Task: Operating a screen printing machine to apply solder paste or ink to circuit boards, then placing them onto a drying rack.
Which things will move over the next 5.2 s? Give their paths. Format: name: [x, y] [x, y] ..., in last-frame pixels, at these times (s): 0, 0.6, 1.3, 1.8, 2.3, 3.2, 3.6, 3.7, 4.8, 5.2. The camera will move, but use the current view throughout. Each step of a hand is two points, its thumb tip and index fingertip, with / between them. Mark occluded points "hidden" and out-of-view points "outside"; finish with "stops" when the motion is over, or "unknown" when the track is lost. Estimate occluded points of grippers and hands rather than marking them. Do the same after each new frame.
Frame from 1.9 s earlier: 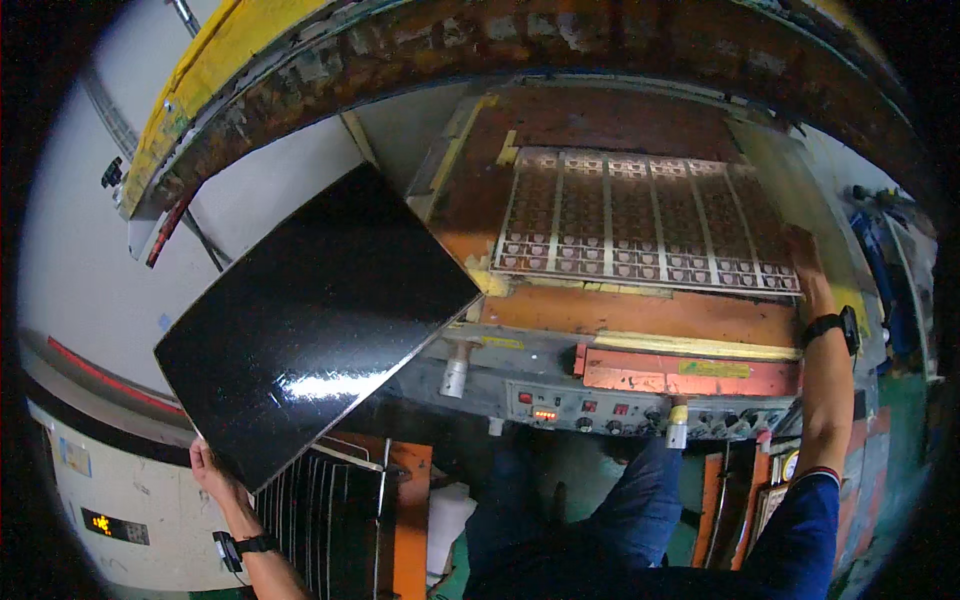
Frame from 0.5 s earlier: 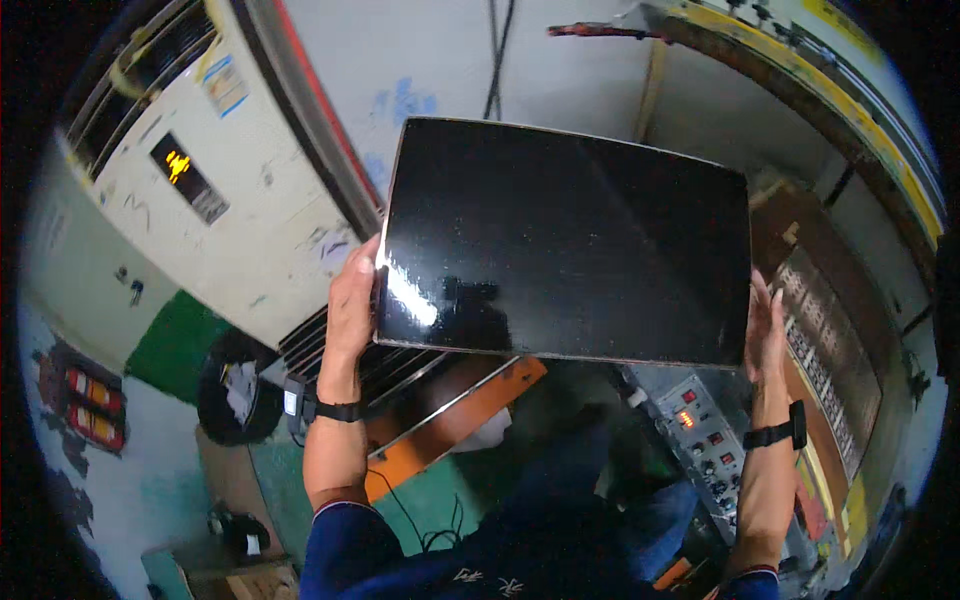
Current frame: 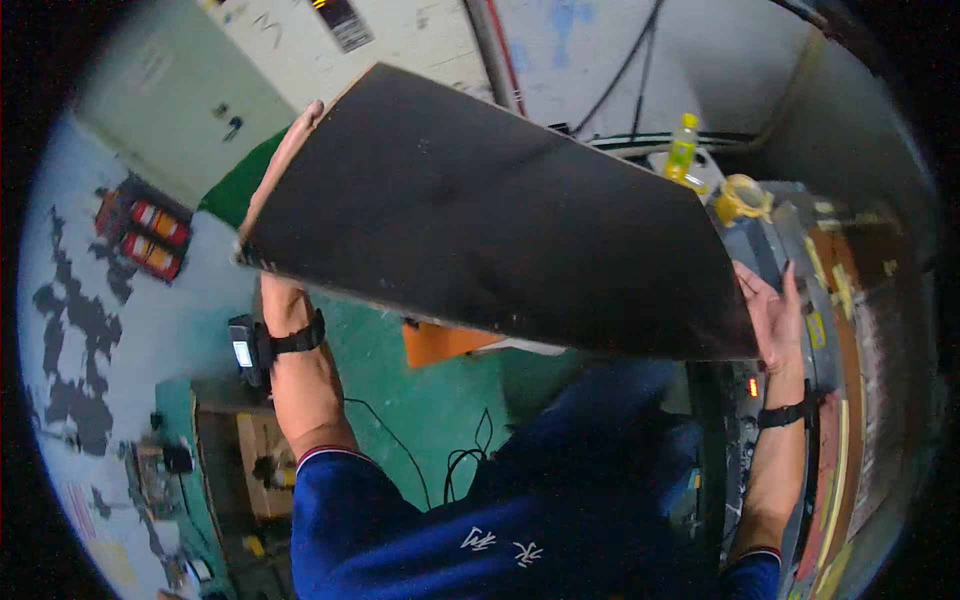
glossy black circuit board: [502, 225] [496, 242] [498, 247] [502, 256] [524, 284] [518, 290] [525, 287] [529, 294] [333, 409] [301, 502]
metal drying rack with black boards: [501, 233] [501, 233] [501, 233] [501, 233] [501, 233] [493, 227] [500, 228] [499, 237] [269, 371] [254, 512]
left hand: [318, 174]/[311, 112] [364, 321]/[344, 285] [367, 326]/[351, 286] [375, 328]/[363, 290] [375, 311]/[381, 310] [391, 278]/[401, 287] [389, 286]/[399, 295] [388, 303]/[398, 311] [265, 498]/[277, 497] outside
right hand: [791, 261]/[732, 262] [686, 227]/[673, 198] [648, 247]/[638, 204] [637, 255]/[634, 219] [669, 261]/[668, 253] [639, 201]/[638, 216] [625, 184]/[621, 198] [622, 183]/[616, 196] [324, 189]/[331, 197] [190, 339]/[199, 342]

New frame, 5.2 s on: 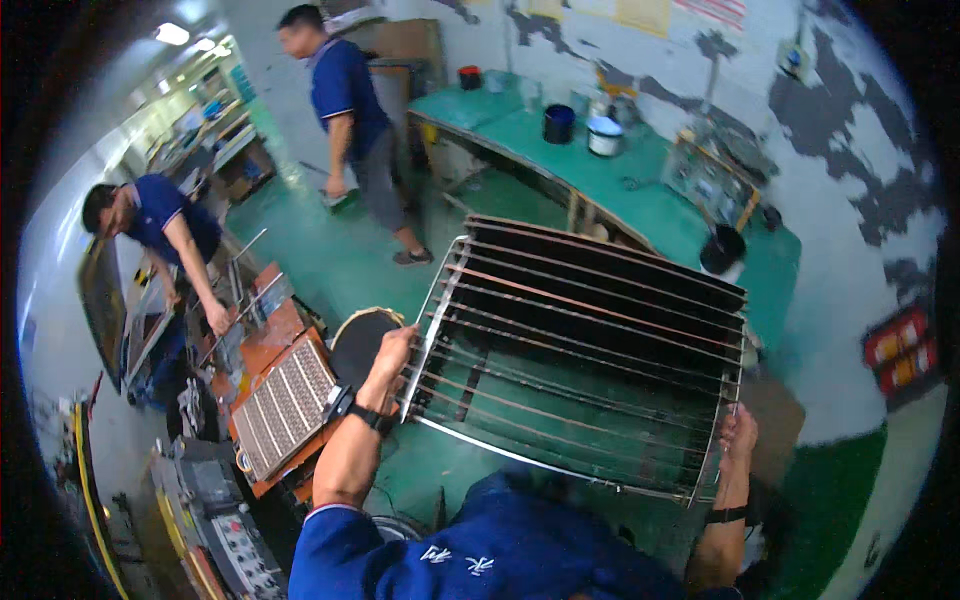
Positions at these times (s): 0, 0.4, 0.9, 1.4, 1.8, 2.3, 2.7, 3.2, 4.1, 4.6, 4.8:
glossy black circuit board: [552, 442] [518, 381] [442, 271] [393, 193] [343, 168] [310, 159] [280, 153] [258, 154] [242, 138] [258, 109] [264, 101]
metal drying rack with black boards: [578, 360] [493, 302] [403, 215] [356, 155] [314, 140] [290, 135] [269, 130] [249, 136] [239, 121] [260, 94] [266, 87]
left hand: [417, 326]/[423, 342] [354, 350]/[367, 359] [303, 296]/[314, 302] [268, 241]/[281, 249] [247, 212]/[255, 218] [228, 198]/[233, 203] [216, 193]/[223, 195] [205, 186]/[211, 186] [197, 160]/[200, 161] [222, 121]/[223, 123] [228, 113]/[230, 115]
right hand: [744, 407]/[735, 410] [650, 275]/[644, 283] [531, 165]/[528, 175] [441, 114]/[440, 122] [389, 99]/[387, 107] [359, 100]/[356, 106] [322, 101]/[319, 107] [296, 112]/[295, 118] [276, 103]/[274, 108] [289, 83]/[287, 86] [290, 75]/[289, 79]

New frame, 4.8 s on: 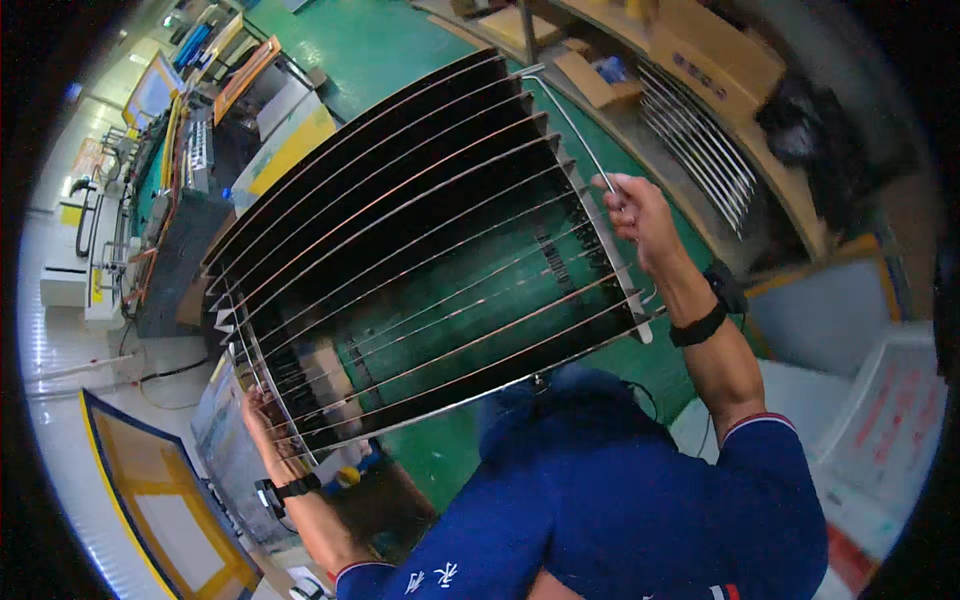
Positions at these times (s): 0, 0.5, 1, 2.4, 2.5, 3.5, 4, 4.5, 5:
glossy black circuit board: [480, 375] [387, 113] [352, 34] outside outside outside [240, 6] outside outside
metal drying rack with black boards: [427, 262] [373, 74] [337, 18] outside outside outside [233, 8] outside outside
left hand: [250, 388]/[264, 385] [252, 168]/[260, 171] [258, 92]/[261, 91] [229, 24]/[231, 25] [227, 24]/[229, 25] [213, 22]/[215, 23] [209, 30]/[210, 31] [220, 19]/[220, 20] [237, 1]/[238, 2]
right hand: [621, 174]/[600, 183] [499, 18]/[493, 28] outside outside outside outside outside outside outside

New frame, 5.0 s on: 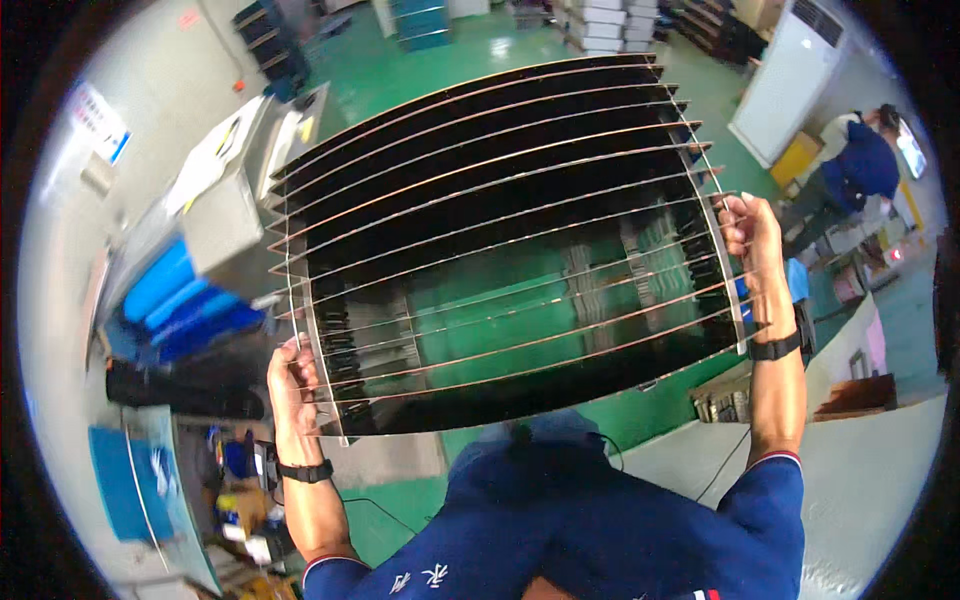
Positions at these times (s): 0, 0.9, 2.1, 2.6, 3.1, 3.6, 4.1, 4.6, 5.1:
glossy black circuit board: [540, 390] [484, 148] [374, 62] [312, 54] [252, 71] [227, 87] [225, 106] stops
metal drying rack with black boards: [502, 247] [472, 80] [344, 51] [287, 57] [239, 77] [216, 95] [212, 114] [216, 123] [214, 123]
left hand: [292, 341]/[304, 338] [367, 105]/[374, 106] [302, 82]/[305, 83] [260, 97]/[261, 99] [207, 120]/[208, 124] [182, 133]/[183, 139] [185, 155]/[189, 157] [191, 163]/[194, 164] [191, 162]/[192, 168]
right hand: [748, 192]/[723, 201] [657, 65]/[650, 68] [413, 1]/[411, 4] [317, 24]/[317, 28] [250, 54]/[251, 56] [226, 73]/[226, 77] [228, 88]/[228, 93] [232, 97]/[233, 101] [236, 88]/[239, 93]

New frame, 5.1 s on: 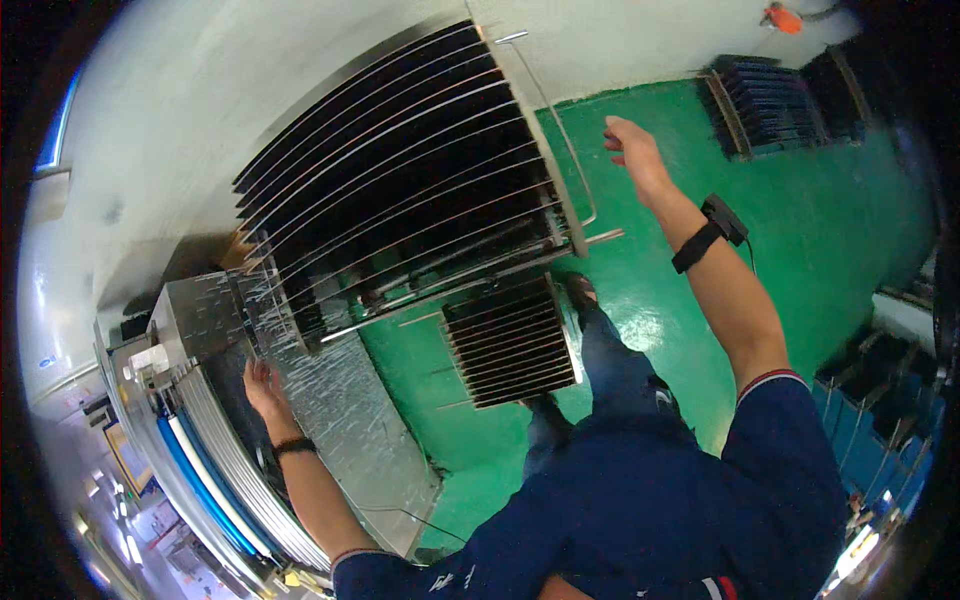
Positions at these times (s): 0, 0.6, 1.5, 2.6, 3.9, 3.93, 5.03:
left hand: [248, 376]/[252, 367] [351, 477]/[353, 464] [582, 544]/[577, 531] [645, 450]/[645, 448] [699, 403]/[695, 400] [696, 405]/[692, 401] [641, 544]/[641, 540]
right hand: [607, 119]/[600, 123] [767, 249]/[756, 249] [752, 279]/[752, 283] [646, 39]/[641, 43] [633, 51]/[628, 51] [641, 74]/[636, 71] [474, 532]/[474, 531]

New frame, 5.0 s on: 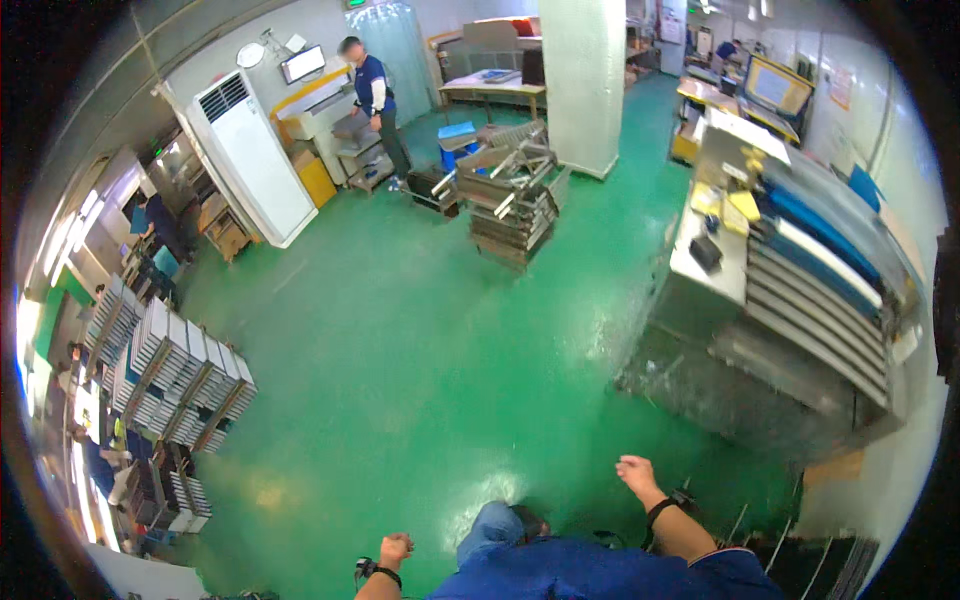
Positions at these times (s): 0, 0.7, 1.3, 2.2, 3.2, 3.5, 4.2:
empty slotted metal rack: [507, 165] [507, 165] [507, 165] [552, 113] [650, 76] [628, 62] [632, 74]
left hand: [405, 537]/[410, 540] [463, 212]/[463, 213] [495, 157]/[493, 164] [533, 88]/[529, 86] [611, 65]/[612, 67] [585, 58]/[589, 59] [586, 60]/[593, 64]
right hand: [621, 464]/[619, 462] [591, 221]/[592, 222] [541, 116]/[546, 115] [607, 101]/[606, 108] [641, 67]/[635, 73] [627, 59]/[624, 66] [635, 59]/[634, 68]

